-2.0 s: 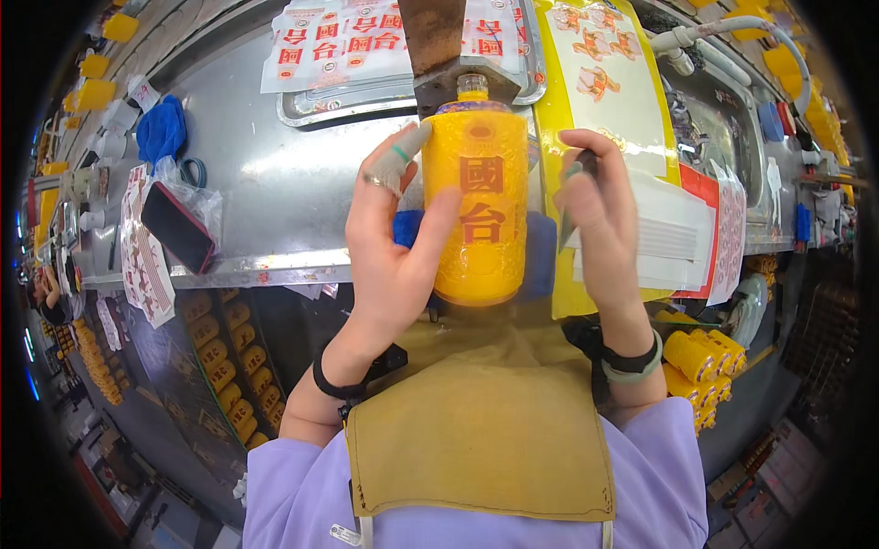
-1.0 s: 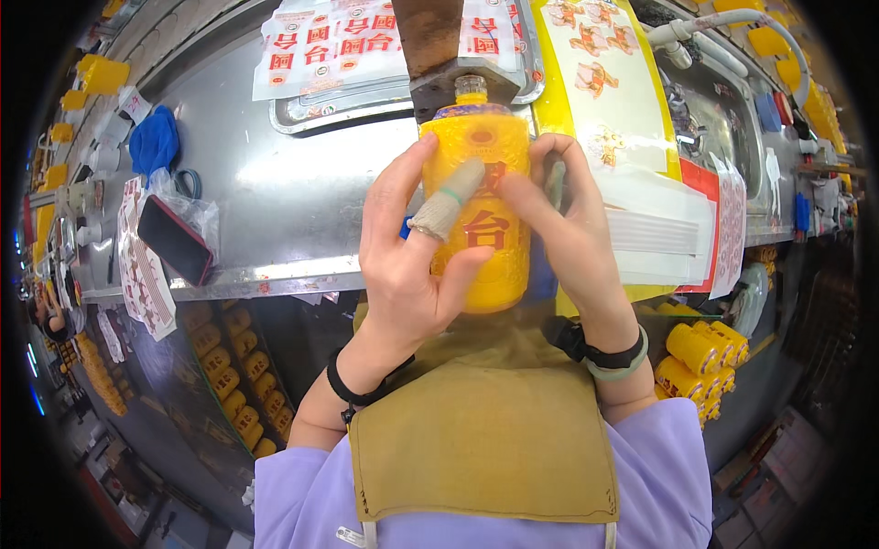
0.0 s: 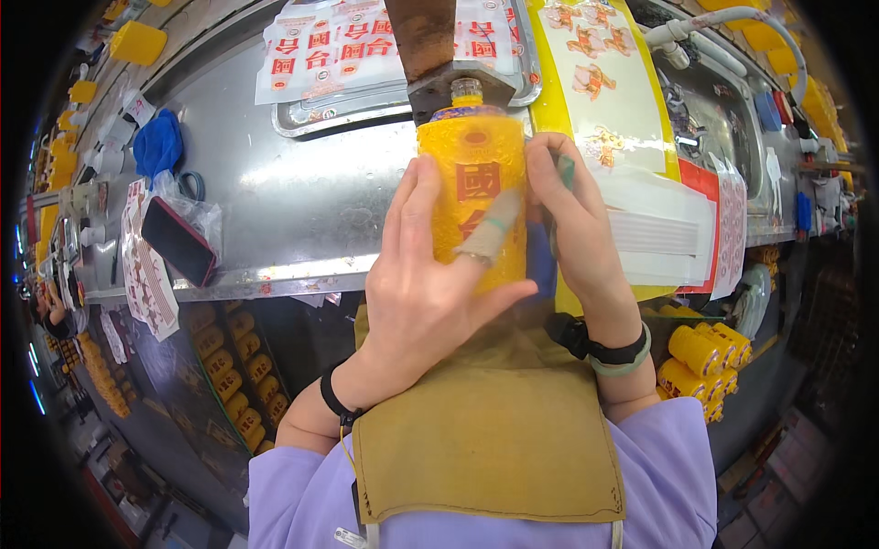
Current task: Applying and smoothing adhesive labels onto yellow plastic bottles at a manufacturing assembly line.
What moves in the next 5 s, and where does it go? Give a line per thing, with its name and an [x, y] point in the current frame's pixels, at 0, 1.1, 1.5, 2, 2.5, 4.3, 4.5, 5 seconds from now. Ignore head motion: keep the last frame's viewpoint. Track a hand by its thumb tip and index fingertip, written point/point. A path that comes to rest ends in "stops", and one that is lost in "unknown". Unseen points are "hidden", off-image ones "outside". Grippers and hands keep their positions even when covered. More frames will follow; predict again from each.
black and green squeegee: [564, 173] [567, 176] [563, 178] [467, 138] [464, 142] [566, 178] [569, 171] [515, 249]
left hand: [518, 277]/[493, 200] [471, 185]/[466, 126] [458, 135]/[466, 122] [344, 118]/[381, 105] [308, 144]/[375, 127] [493, 294]/[506, 229] [485, 279]/[505, 216] [474, 280]/[442, 204]
right hand: [530, 152]/[522, 158] [531, 156]/[526, 165] [529, 159]/[525, 158] [500, 139]/[465, 85] [525, 151]/[496, 135] [573, 177]/[578, 147] [578, 174]/[577, 138] [479, 289]/[456, 274]

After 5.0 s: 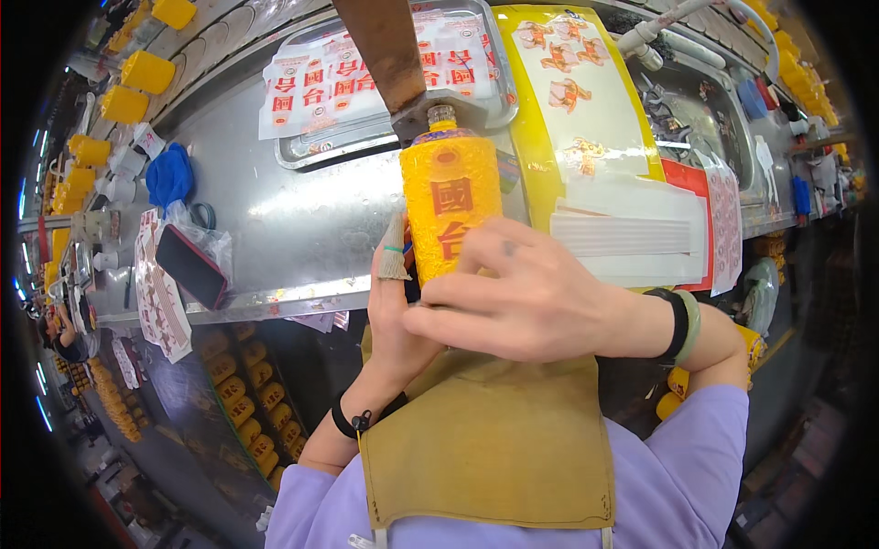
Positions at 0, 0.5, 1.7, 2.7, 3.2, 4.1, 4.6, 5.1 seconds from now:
black and green squeegee: [491, 255] [439, 335] [650, 182] [611, 155] [589, 123] [648, 103] hidden hidden
left hand: [466, 294]/[428, 222] [469, 292]/[398, 216] [482, 295]/[403, 205] [467, 293]/[394, 213] [480, 293]/[403, 213] [478, 293]/[406, 211] [472, 293]/[402, 213] [464, 289]/[397, 211]
right hand: [460, 295]/[437, 280] [480, 304]/[466, 296] [656, 163]/[644, 137] [603, 156]/[602, 138] [598, 128]/[572, 94] [639, 102]/[635, 91] [719, 146]/[713, 137] [725, 178]/[727, 167]

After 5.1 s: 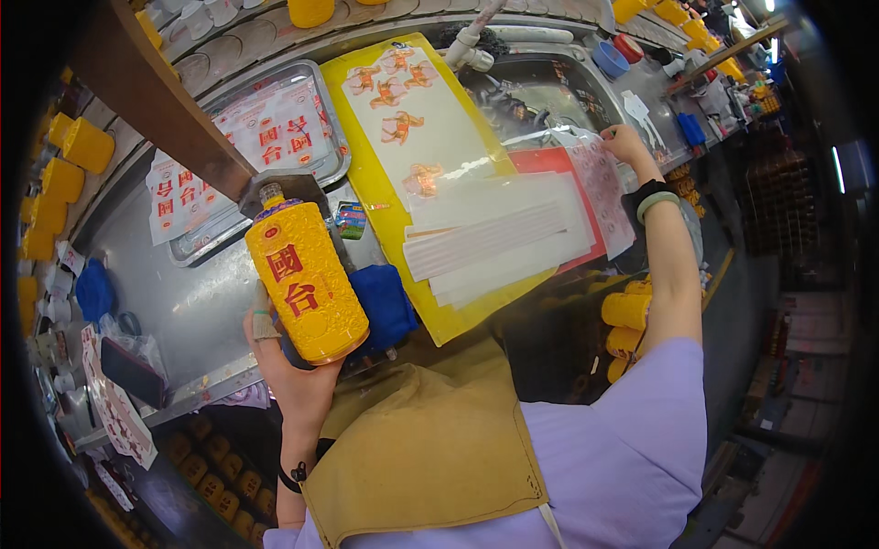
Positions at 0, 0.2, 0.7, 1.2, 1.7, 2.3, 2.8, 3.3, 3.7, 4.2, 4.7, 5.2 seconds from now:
black and green squeegee: hidden hidden hidden hidden [415, 284] [396, 352] [401, 319] [390, 308] [401, 306] [406, 311] [410, 326] [398, 344]
small round emblem decal: hidden hidden hidden [599, 113] [345, 296] [332, 367] [337, 328] [331, 311] stops
left hand: [347, 335]/[264, 285] [348, 338]/[265, 290] [356, 332]/[280, 289] [358, 335]/[271, 284] [353, 328]/[299, 265] [322, 375]/[288, 318] [311, 332]/[264, 291] [320, 312]/[271, 265] [314, 328]/[271, 277] [327, 334]/[274, 279] [318, 336]/[271, 283] [298, 334]/[271, 284]
right hand: [598, 144]/[598, 133] [594, 146]/[597, 142] [596, 134]/[596, 137] [600, 114]/[602, 112] [354, 295]/[346, 276] [348, 362]/[358, 353] [356, 326]/[375, 316] [345, 325]/[364, 304] [353, 318]/[368, 307] [360, 328]/[368, 311] [359, 339]/[364, 316] [362, 330]/[364, 323]

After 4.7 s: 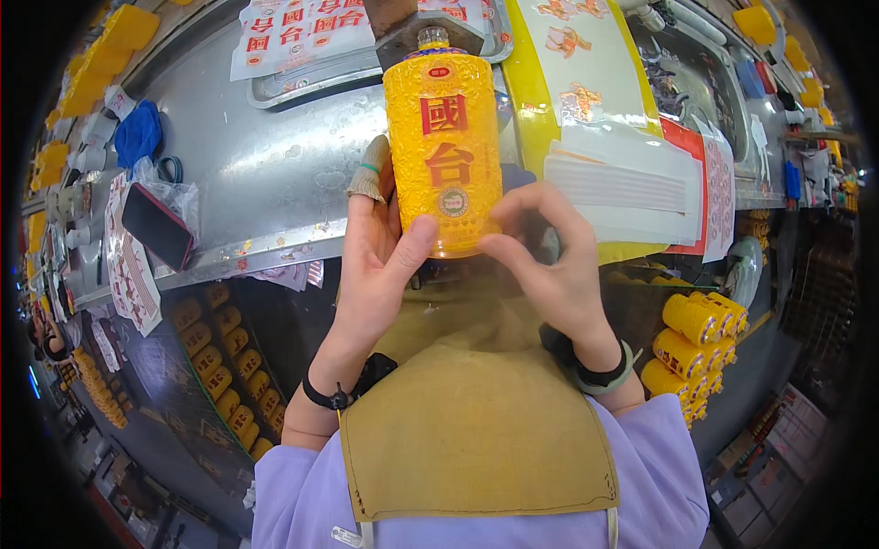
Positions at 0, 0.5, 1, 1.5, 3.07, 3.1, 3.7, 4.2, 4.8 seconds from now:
black and green squeegee: [548, 246] [527, 261] hidden hidden hidden hidden [581, 144] [577, 195] [551, 218]
small round emblem decal: [453, 202] [454, 202] [727, 263] hidden hidden hidden hidden hidden hidden
small round emblem decal: hidden hidden hidden hidden [664, 90] [663, 88] [608, 114] [462, 195] [456, 204]
left hand: [436, 222]/[384, 144] [413, 212]/[383, 146] [447, 218]/[383, 141] [431, 213]/[379, 138] [449, 242]/[376, 150] [446, 245]/[371, 154] [492, 249]/[390, 139] [445, 210]/[379, 140] [437, 231]/[393, 145]
right hand: [482, 241]/[497, 217] [488, 232]/[497, 225] [727, 273]/[727, 277] [693, 257]/[694, 250] [666, 101]/[667, 100] [666, 102]/[666, 101] [526, 233]/[538, 223] [491, 207]/[507, 172] [487, 227]/[505, 211]

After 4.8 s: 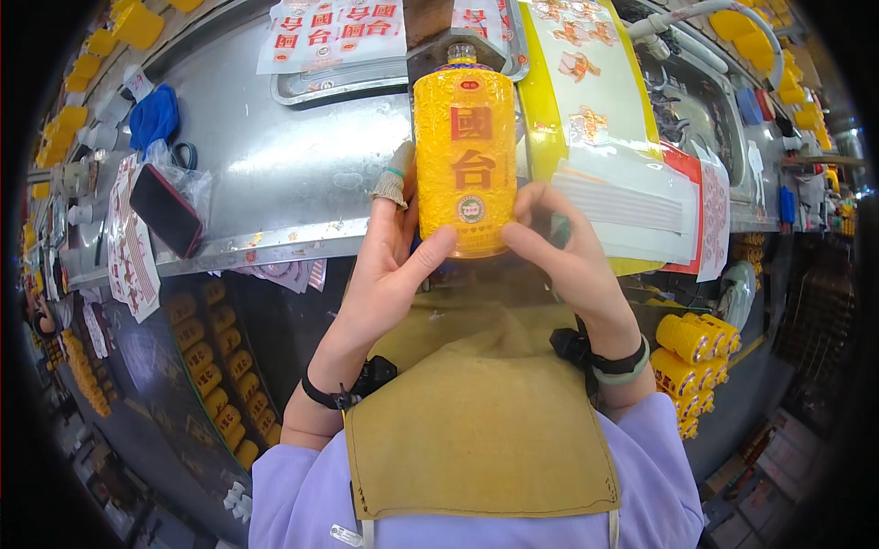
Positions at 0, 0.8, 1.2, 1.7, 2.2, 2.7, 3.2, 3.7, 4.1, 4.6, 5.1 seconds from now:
black and green squeegee: [559, 228] [554, 233] [553, 232] [553, 233] [554, 235] [558, 232] [558, 232] [558, 233] [558, 233] [543, 164] [508, 189]
left hand: [453, 234]/[415, 151] [461, 237]/[417, 153] [447, 232]/[414, 152] [444, 233]/[414, 156] [470, 244]/[417, 155] unknown

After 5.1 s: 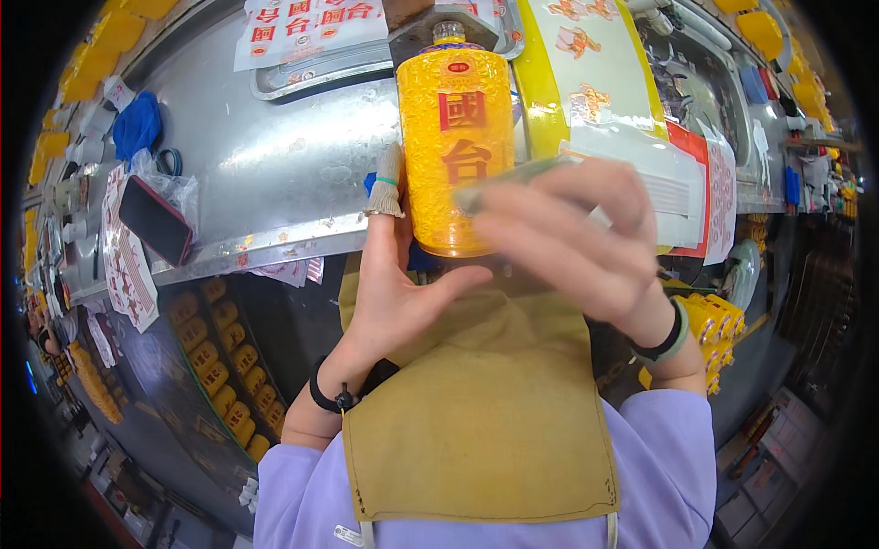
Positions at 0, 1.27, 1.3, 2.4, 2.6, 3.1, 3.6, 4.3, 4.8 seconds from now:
black and green squeegee: [505, 183] [525, 272] [529, 272] [548, 216] [578, 188] [555, 200] [488, 275] [500, 209] [600, 202]
small round emblem decal: hidden [483, 206] [474, 206] [466, 200] [466, 198] [460, 197] [495, 194] [475, 194] [463, 198]
left hand: [482, 264]/[406, 154] [452, 245]/[403, 169] [451, 245]/[399, 170] [470, 254]/[387, 154] [492, 229]/[405, 126] [492, 241]/[409, 144] [467, 232]/[395, 150] [454, 237]/[405, 173] [440, 237]/[448, 217]
right hand: [524, 244]/[496, 224] [523, 255]/[532, 238] [530, 253]/[539, 238] [561, 227]/[557, 194] [591, 183]/[594, 138] [559, 207]/[565, 181] [513, 309]/[489, 297] [513, 268]/[496, 259] [595, 209]/[626, 175]

